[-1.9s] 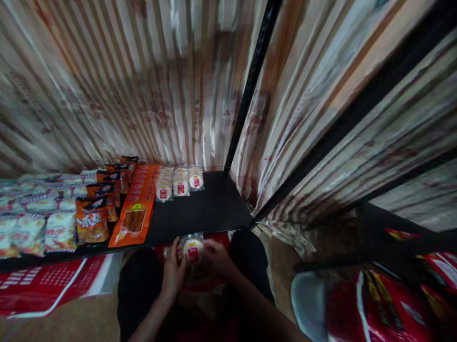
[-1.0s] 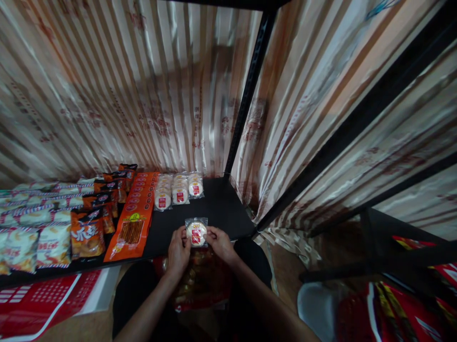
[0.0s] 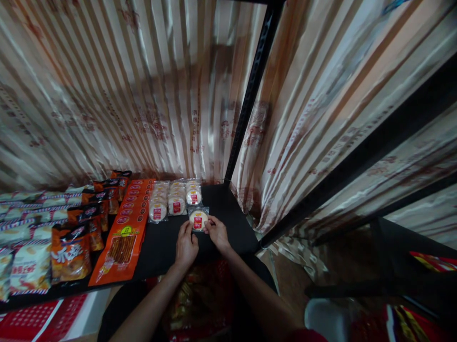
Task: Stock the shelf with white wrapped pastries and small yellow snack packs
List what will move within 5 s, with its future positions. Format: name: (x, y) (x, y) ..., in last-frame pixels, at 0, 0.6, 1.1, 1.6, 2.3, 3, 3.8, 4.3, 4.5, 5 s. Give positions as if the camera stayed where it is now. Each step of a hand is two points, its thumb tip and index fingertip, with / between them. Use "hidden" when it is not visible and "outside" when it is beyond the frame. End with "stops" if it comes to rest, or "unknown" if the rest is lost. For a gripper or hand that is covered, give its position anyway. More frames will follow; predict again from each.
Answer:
white wrapped pastry with red label: (199, 220) (199, 210) (196, 205) stops
left hand: (192, 236)/(194, 223) (196, 229)/(197, 216) (192, 226)/(195, 212) (193, 225)/(195, 213) (195, 225)/(194, 213) (196, 247)/(201, 242) (187, 310)/(189, 287) (189, 297)/(185, 284) (188, 294)/(184, 282) (183, 295)/(181, 290)
right hand: (206, 221)/(204, 219) (205, 211)/(204, 209) (202, 207)/(201, 204) (201, 207)/(201, 202) (201, 208)/(203, 201) (205, 254)/(198, 246) unknown

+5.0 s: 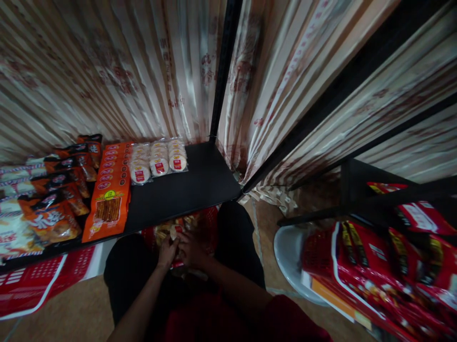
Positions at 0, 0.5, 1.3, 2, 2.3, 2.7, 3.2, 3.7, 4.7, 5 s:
white wrapped pastry with red label: (174, 232) (174, 233) (178, 231) (174, 242) (173, 239) (175, 229) (172, 223) (175, 215) (183, 183) (182, 176)
left hand: (177, 237)/(176, 234) (173, 239)/(174, 240) (176, 238)/(175, 232) (179, 243)/(180, 245) (180, 239)/(178, 245) (167, 232)/(172, 231) (166, 228)/(169, 222) (166, 219)/(167, 212) (174, 195)/(173, 183) (176, 188)/(173, 174)

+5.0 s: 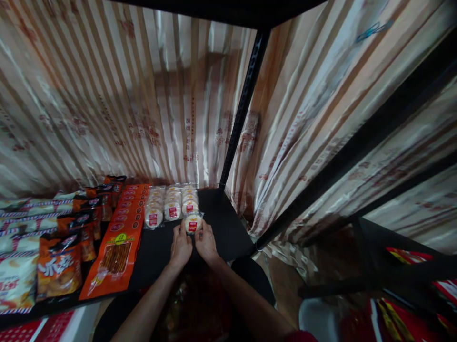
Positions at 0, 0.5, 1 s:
white wrapped pastry with red label: (193, 223) (192, 217) (191, 214)
left hand: (187, 237)/(185, 221) (185, 229)/(183, 215) (186, 226)/(184, 212)
right hand: (200, 233)/(200, 219) (199, 224)/(199, 213) (198, 222)/(199, 211)

